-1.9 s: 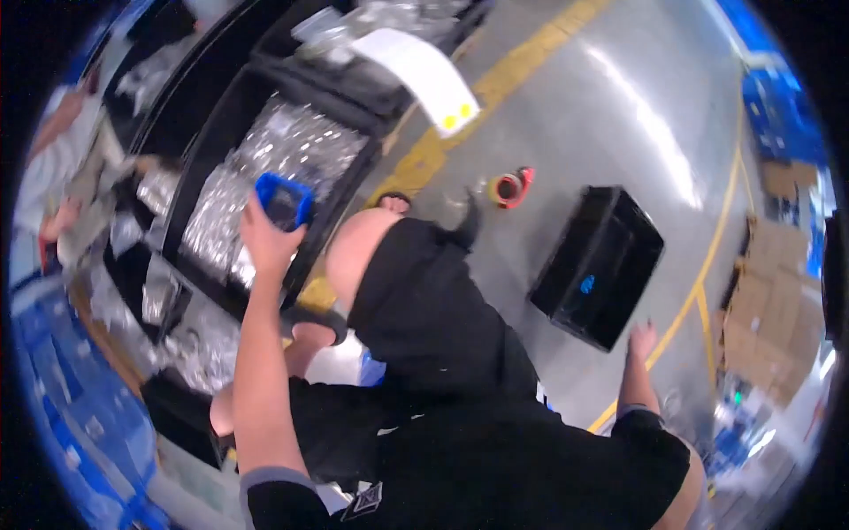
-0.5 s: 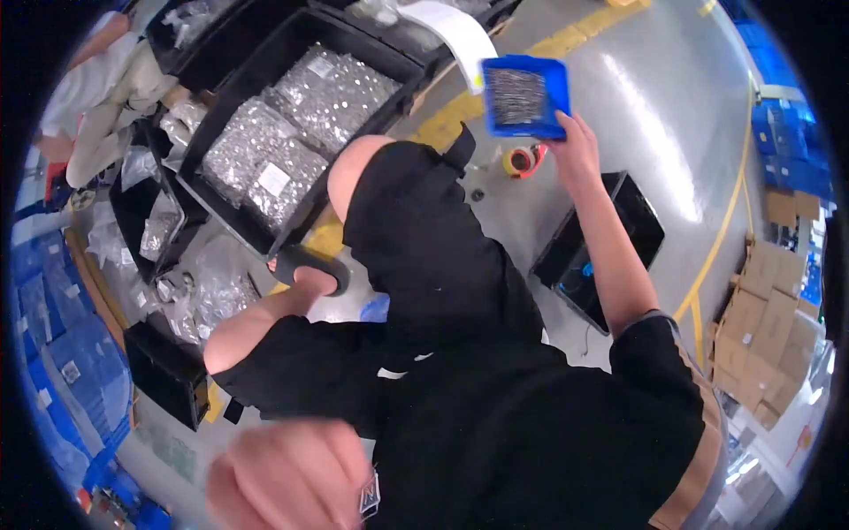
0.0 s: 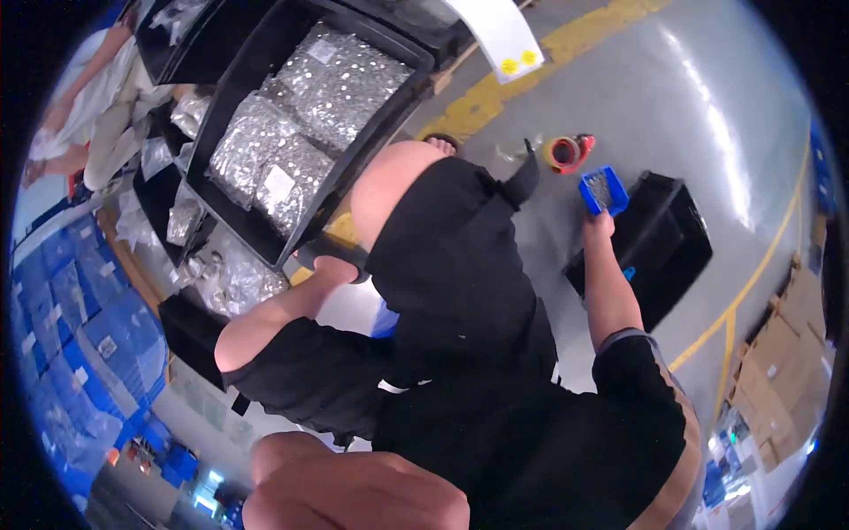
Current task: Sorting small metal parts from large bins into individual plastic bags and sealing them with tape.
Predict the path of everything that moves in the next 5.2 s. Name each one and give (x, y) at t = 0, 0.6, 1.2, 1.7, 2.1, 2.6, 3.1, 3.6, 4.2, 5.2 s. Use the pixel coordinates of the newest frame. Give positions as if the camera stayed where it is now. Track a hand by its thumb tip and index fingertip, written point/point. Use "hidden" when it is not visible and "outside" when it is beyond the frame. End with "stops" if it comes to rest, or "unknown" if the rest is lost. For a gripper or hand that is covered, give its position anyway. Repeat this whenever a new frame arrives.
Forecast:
labelled clear bag of metal parts: (292, 187) (292, 187) (292, 187) (292, 187) (268, 206) (170, 285) (231, 271) (275, 250) (277, 245) (267, 255)
labelled clear bag of metal parts: (249, 146) (249, 146) (249, 146) (249, 146) (249, 146) (249, 146) (249, 146) (249, 146) (256, 139) (212, 174)
left hand: outside outside (189, 262)/(194, 251) (175, 263)/(182, 249) (183, 256)/(186, 245) (198, 262)/(212, 236) (214, 277)/(237, 258) (242, 264)/(263, 261) (239, 264)/(263, 261) (236, 263)/(256, 259)
right hand: (606, 206)/(605, 204) (594, 185)/(606, 179) (322, 144)/(340, 125) (289, 176)/(305, 165) (259, 204)/(264, 186) (184, 327)/(171, 310) (232, 271)/(236, 245) (260, 120)/(281, 89) (248, 112)/(280, 112) (228, 146)/(225, 119)

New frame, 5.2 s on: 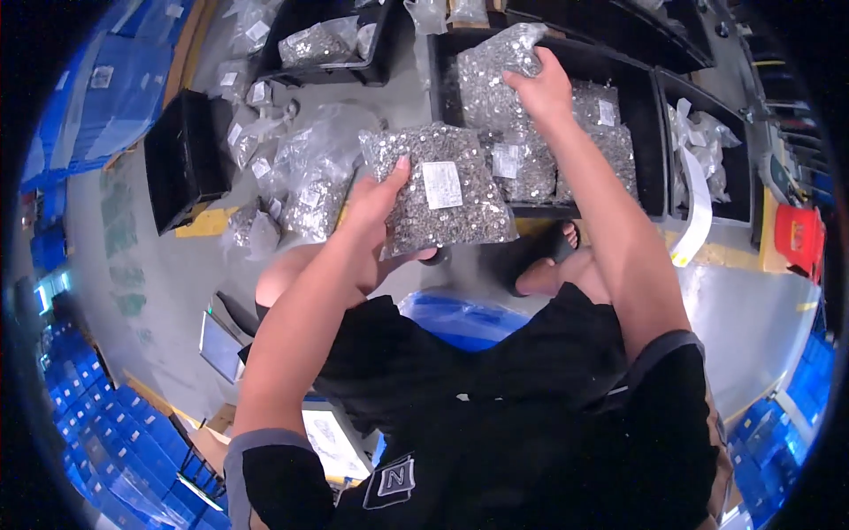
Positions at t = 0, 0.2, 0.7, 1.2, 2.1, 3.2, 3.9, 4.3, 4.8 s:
labelled clear bag of metal parts: (442, 187) (444, 186) (453, 241) (437, 215) (412, 175) (403, 176) (434, 160) stops
labelled clear bag of metal parts: (497, 79) (517, 83) (458, 185) (466, 179) (467, 179) (458, 203) (471, 232) stops
left hand: (410, 158)/(413, 171) (413, 157)/(421, 167) (387, 161)/(433, 177) (384, 151)/(429, 160) (395, 159)/(424, 177) (409, 159)/(425, 180) (406, 154)/(432, 170) stops
right hand: (513, 76)/(532, 58) (544, 81)/(561, 54) (507, 168)/(521, 132) (510, 157)/(518, 131) (442, 294)/(424, 248) (464, 180)/(463, 164) (509, 224)/(507, 197) (509, 237)/(505, 205) (508, 235)/(505, 204)

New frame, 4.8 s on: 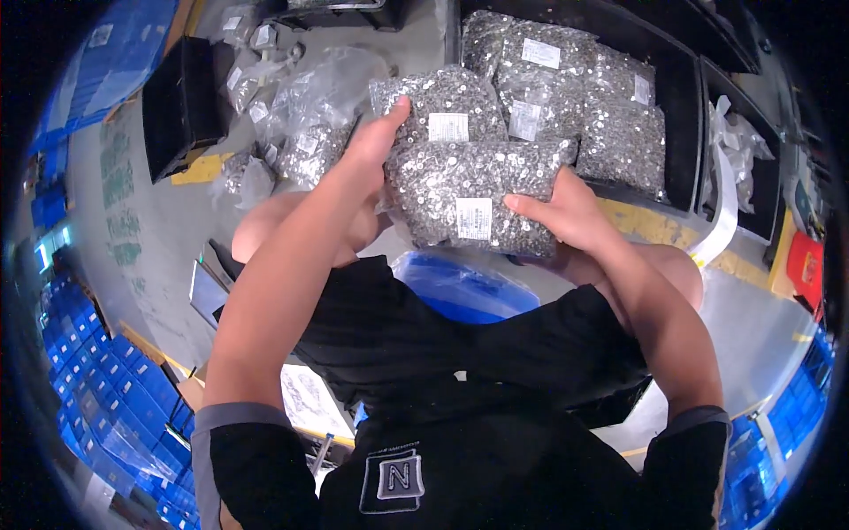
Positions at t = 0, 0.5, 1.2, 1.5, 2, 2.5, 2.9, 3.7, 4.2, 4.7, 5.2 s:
labelled clear bag of metal parts: (442, 111) (443, 111) (442, 111) (441, 110) (463, 175) (457, 179) (471, 179) (511, 163) (518, 168) stops
labelled clear bag of metal parts: (478, 195) (471, 194) (470, 194) (471, 192) (480, 106) (466, 114) (470, 113) (497, 103) stops
left hand: (407, 103)/(436, 120) (407, 104)/(435, 119) (405, 104)/(433, 117) (407, 105)/(434, 119) (387, 81)/(431, 103) (435, 112)/(438, 112) (447, 113)/(444, 111) (466, 97)/(439, 116) (468, 95)/(431, 114) stops
right hand: (514, 202)/(515, 166) (513, 201)/(523, 163) (503, 197)/(528, 160) (506, 184)/(529, 152) (527, 95)/(523, 100) (515, 104)/(524, 90) (533, 92)/(505, 109) (553, 83)/(525, 100) stops

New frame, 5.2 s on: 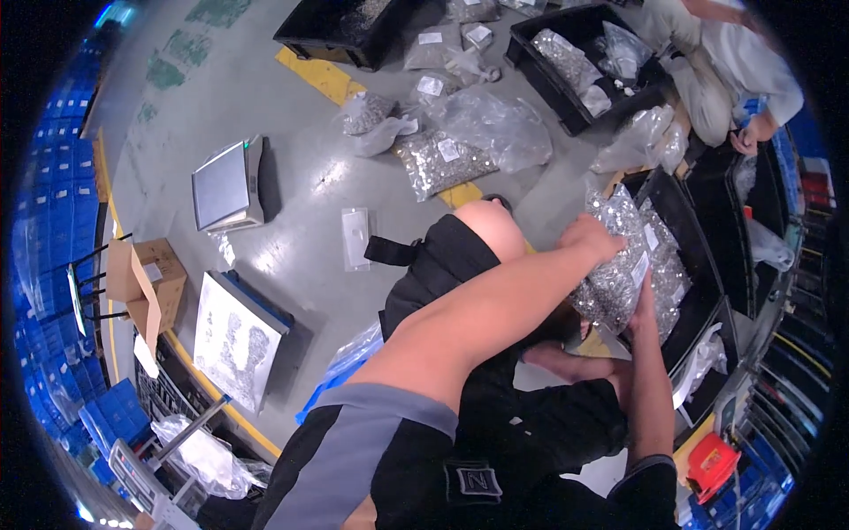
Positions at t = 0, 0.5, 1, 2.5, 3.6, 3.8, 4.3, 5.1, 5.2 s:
labelled clear bag of metal parts: (594, 299) (570, 288) (559, 286) (567, 292) (565, 301) (575, 298) (526, 213) hidden hidden
labelled clear bag of metal parts: (617, 254) (604, 250) (592, 247) (613, 290) (603, 272) (613, 265) (530, 188) (464, 184) (464, 184)
labelled clear bag of metal parts: (446, 159) (446, 159) (446, 159) (462, 149) (482, 167) (482, 167) (482, 167) hidden hidden
left hand: (623, 243)/(581, 227) (608, 233)/(592, 230) (594, 219)/(573, 229) (467, 166)/(454, 134) (582, 226)/(576, 248) (596, 233)/(599, 227) (506, 196)/(487, 167) (469, 183)/(459, 150) (460, 181)/(451, 152)
right hand: (648, 264)/(620, 259) (633, 261)/(608, 256) (632, 258)/(608, 257) (645, 295)/(623, 294) (645, 303)/(626, 302) (638, 307)/(638, 301) (561, 226)/(581, 188) (499, 205)/(519, 174) (531, 216)/(550, 179)

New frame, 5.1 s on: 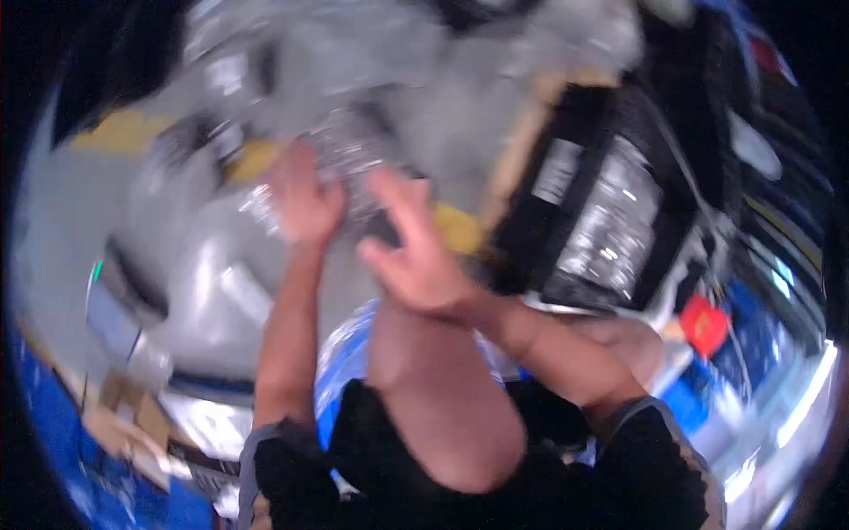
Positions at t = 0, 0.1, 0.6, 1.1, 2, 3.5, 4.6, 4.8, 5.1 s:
bag of metal parts with large label: hidden hidden (625, 260) (625, 260) (669, 279) (407, 205) (480, 203) stops
left hand: (337, 175)/(303, 140) (325, 178)/(295, 147) (325, 172)/(294, 142) (326, 171)/(297, 141) (406, 187)/(391, 151) (374, 261)/(371, 200) (456, 213)/(448, 179) stops
right hand: (385, 235)/(396, 172) (437, 272)/(453, 195) (606, 187)/(617, 164) (632, 208)/(643, 186) (677, 303)/(689, 302) (492, 174)/(439, 181) (539, 228)/(512, 205) (532, 225)/(513, 198) (523, 222)/(511, 194)

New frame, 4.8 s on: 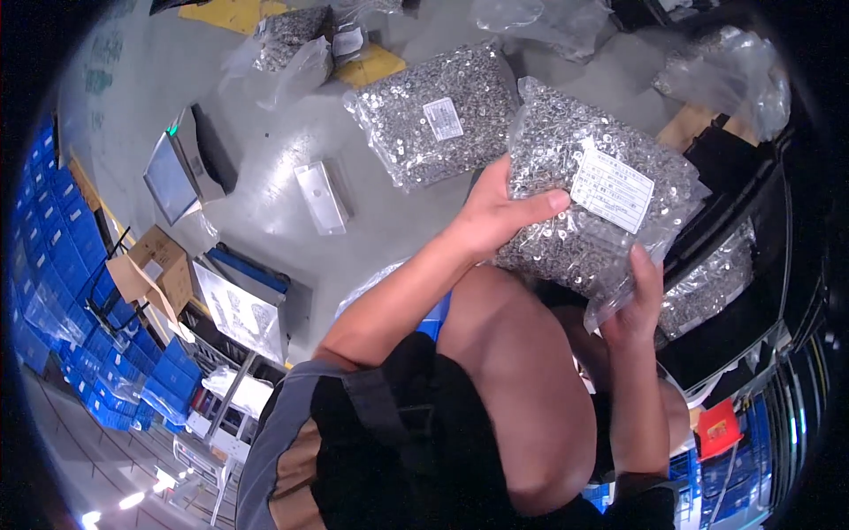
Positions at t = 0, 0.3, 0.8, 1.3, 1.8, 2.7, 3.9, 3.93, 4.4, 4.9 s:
bag of metal parts with large label: (594, 196) (593, 194) (591, 192) (590, 190) (583, 194) (586, 193) (580, 192) stops
right hand: (639, 246)/(627, 208) (631, 238)/(627, 203) (631, 234)/(627, 200) (630, 232)/(626, 200) (621, 233)/(621, 202) (620, 235)/(617, 194) (620, 228)/(608, 191) (622, 228)/(609, 190) (626, 227)/(609, 186) (604, 239)/(604, 191)

